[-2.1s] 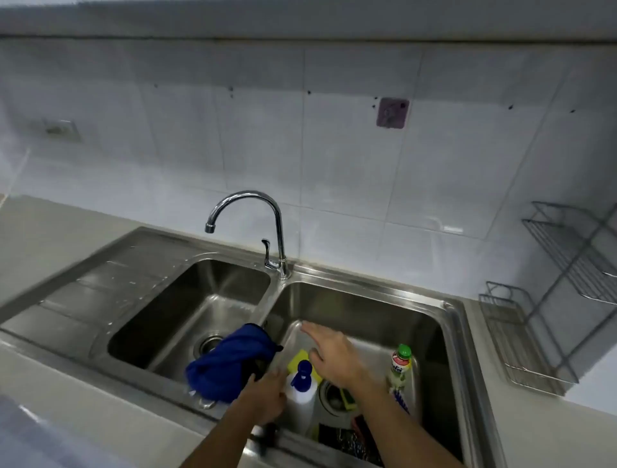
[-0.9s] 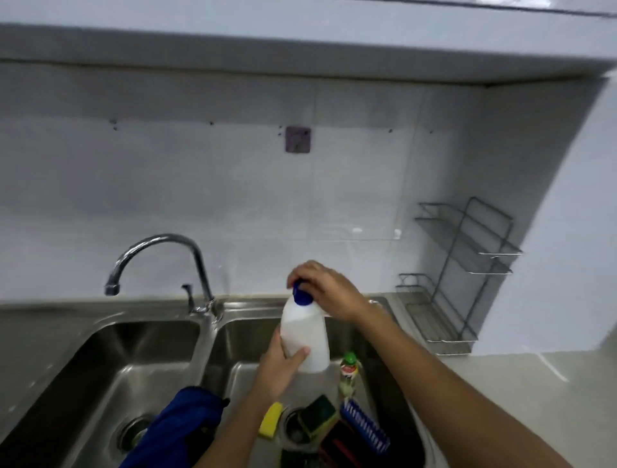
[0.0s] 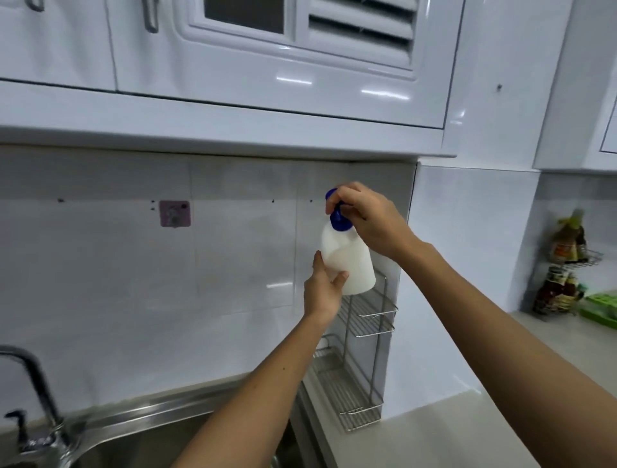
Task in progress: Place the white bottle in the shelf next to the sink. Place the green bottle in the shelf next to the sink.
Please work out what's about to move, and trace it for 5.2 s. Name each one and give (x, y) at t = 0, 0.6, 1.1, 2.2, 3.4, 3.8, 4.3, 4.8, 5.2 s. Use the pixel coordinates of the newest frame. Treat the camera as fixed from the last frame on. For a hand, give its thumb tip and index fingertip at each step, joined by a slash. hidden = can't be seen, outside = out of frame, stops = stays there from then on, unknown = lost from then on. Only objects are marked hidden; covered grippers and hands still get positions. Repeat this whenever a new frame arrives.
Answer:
white pump bottle: (347, 253) (361, 270) (359, 265) (339, 252) stops
green dish soap bottle: outside outside outside outside outside outside outside (281, 334) (355, 242)
left hand: (345, 270)/(326, 251) (355, 274)/(340, 252) (345, 277)/(336, 257) (328, 270)/(323, 259) outside outside outside/(258, 464) (270, 348)/(282, 334) (343, 264)/(351, 242)
right hand: (347, 209)/(328, 211) (374, 217)/(360, 210) (373, 296)/(375, 263) (352, 299)/(346, 279) outside/(268, 444) outside/(256, 438) (272, 467)/(259, 447) (279, 303)/(272, 291) (360, 208)/(349, 194)

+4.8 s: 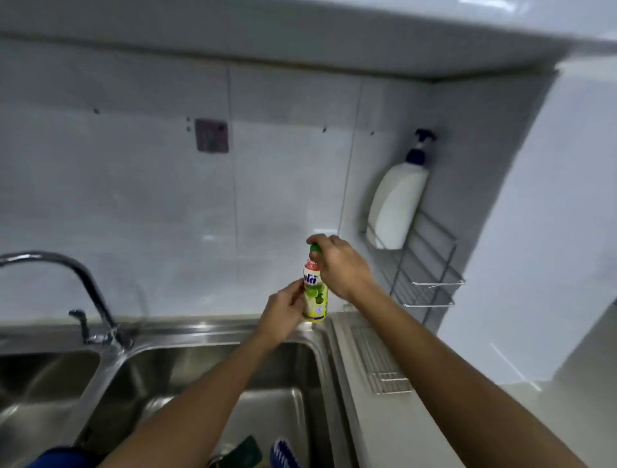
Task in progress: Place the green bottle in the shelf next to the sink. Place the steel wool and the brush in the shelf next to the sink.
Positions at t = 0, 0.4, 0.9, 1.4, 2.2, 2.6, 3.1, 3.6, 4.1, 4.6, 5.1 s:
green dish soap bottle: (314, 287) (423, 190) (418, 243) (426, 236) (413, 224) stops
steel wool scrubber: outside outside outside outside outside outside outside outside outside outside (250, 375)
blue scrub brush: (283, 454) (283, 454) (283, 454) (283, 454) (283, 454) (283, 454) (283, 454) (283, 454) (280, 456) (275, 459) (293, 335)
left hand: (301, 299)/(316, 287) (400, 217)/(416, 191) (399, 256)/(416, 236) (405, 258)/(417, 241) (395, 255)/(402, 236) (385, 250)/(385, 229) (276, 350)/(274, 323) outside outside outside (238, 370)/(234, 368)
right hand: (315, 253)/(309, 238) (439, 142)/(426, 122) (432, 222)/(423, 192) (428, 277)/(427, 247) (417, 268)/(413, 256) (405, 254)/(407, 249) (319, 336)/(328, 303) (283, 453)/(290, 422) outside/(297, 450) outside/(293, 461) (298, 346)/(309, 341)

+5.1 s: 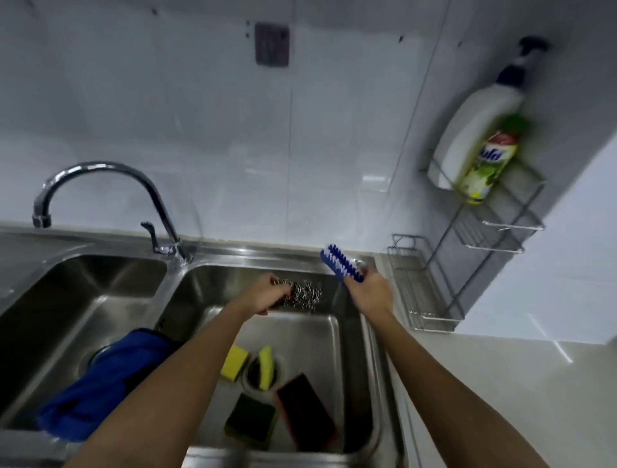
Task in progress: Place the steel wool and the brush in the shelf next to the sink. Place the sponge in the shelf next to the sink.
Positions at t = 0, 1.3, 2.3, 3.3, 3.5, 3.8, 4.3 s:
steel wool scrubber: (300, 293) (465, 155) (509, 206) (503, 209) stops
blue scrub brush: (342, 263) (471, 213) (464, 205) stops
left hand: (288, 288)/(284, 286) (471, 170)/(456, 150) (502, 198)/(495, 179) (356, 264)/(356, 241) (306, 302)/(303, 282) (261, 362)/(261, 341) (232, 385)/(231, 376)
right hand: (345, 274)/(355, 272) (496, 197)/(494, 216) (533, 258)/(537, 215) (414, 269)/(436, 233) (357, 316)/(375, 280) (318, 368)/(328, 335) (273, 387)/(276, 375)

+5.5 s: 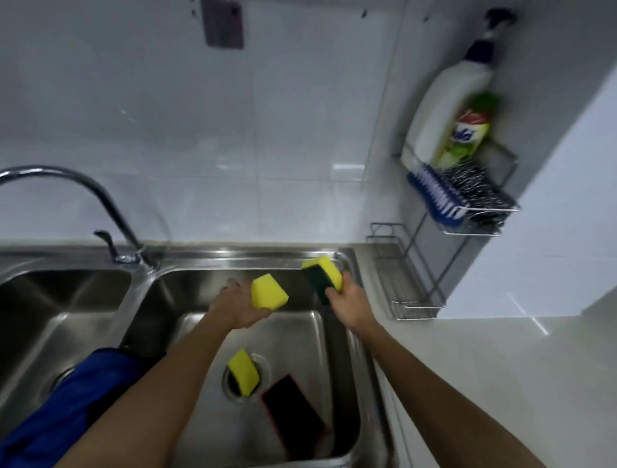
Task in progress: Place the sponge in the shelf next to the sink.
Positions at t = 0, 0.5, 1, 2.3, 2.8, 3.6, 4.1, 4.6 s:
yellow and green sponge: (268, 292) (342, 261) (342, 256) (410, 232) (405, 238) (393, 239) stops
yellow and green sponge: (322, 275) (396, 241) (383, 241) hidden hidden (374, 241) stops
red and black sponge: (293, 415) (293, 415) (293, 415) (293, 415) (293, 415) (293, 415) (293, 415) (282, 406)
left hand: (271, 313)/(249, 286) (345, 279)/(325, 253) (346, 274)/(327, 252) (411, 248)/(396, 225) (398, 251)/(392, 225) (350, 262)/(346, 242) (239, 366)/(238, 339) (237, 374)/(249, 353)
right hand: (330, 292)/(334, 282) (396, 251)/(401, 245) (396, 253)/(393, 240) (408, 293)/(406, 298) (405, 294)/(400, 299) (405, 295)/(398, 301) (312, 313)/(318, 293) (288, 411)/(294, 391)

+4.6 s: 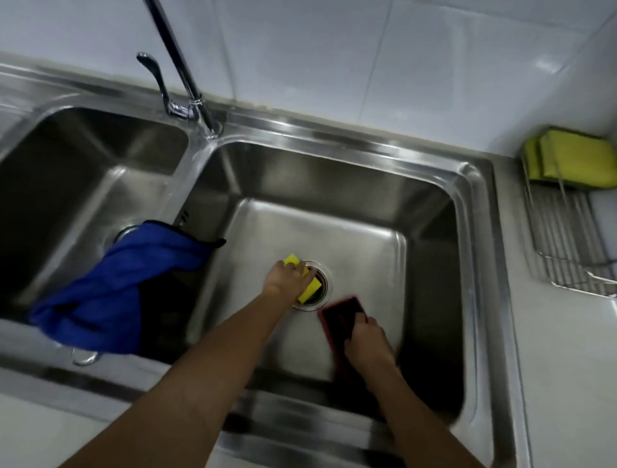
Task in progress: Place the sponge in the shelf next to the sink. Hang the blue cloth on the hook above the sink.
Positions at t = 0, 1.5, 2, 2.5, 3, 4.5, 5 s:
yellow and green sponge: (303, 280) outside (613, 155) (596, 153) stops
red and black sponge: (344, 330) (599, 248) (576, 224) (589, 208) (583, 223) stops
blue cloth: (118, 288) (118, 288) (118, 288) (118, 288) (118, 288) (133, 257) (197, 129)
left hand: (299, 282)/(314, 262) (612, 174)/outside (606, 156)/(613, 133) (496, 160)/(496, 118) (191, 199)/(182, 166) (132, 239)/(121, 188) (177, 68)/(188, 43)
right hand: (352, 339)/(359, 317) outside (598, 216)/(606, 195) (567, 236)/(598, 205) (314, 223)/(327, 192) (147, 178)/(149, 177) outside

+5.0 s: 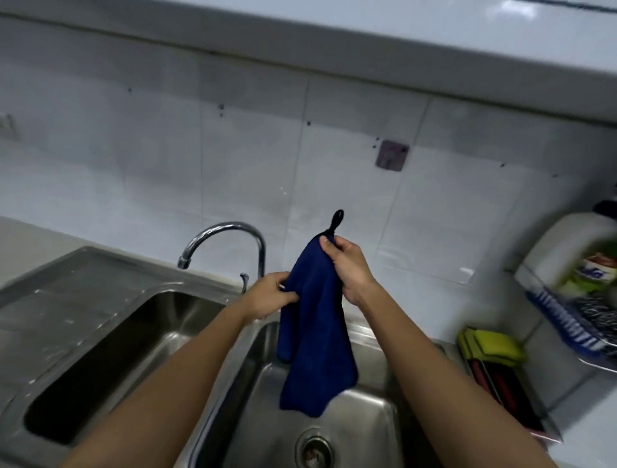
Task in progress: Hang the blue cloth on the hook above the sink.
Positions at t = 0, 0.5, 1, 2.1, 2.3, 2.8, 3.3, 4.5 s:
blue cloth: (316, 328) (376, 274) (369, 253) (350, 268) (349, 271) (346, 279) (354, 277) (363, 274)
left hand: (296, 299)/(304, 291) (359, 242)/(362, 240) (359, 216)/(360, 220) (337, 243)/(333, 244) (313, 257)/(310, 260) (288, 264)/(286, 267) (278, 260)/(277, 262) (310, 248)/(301, 238)
right hand: (318, 238)/(312, 243) (413, 173)/(394, 181) (395, 160)/(386, 171) (375, 227)/(374, 233) (377, 255)/(377, 257) (390, 341)/(391, 343) (431, 353)/(432, 353) (422, 286)/(434, 286)

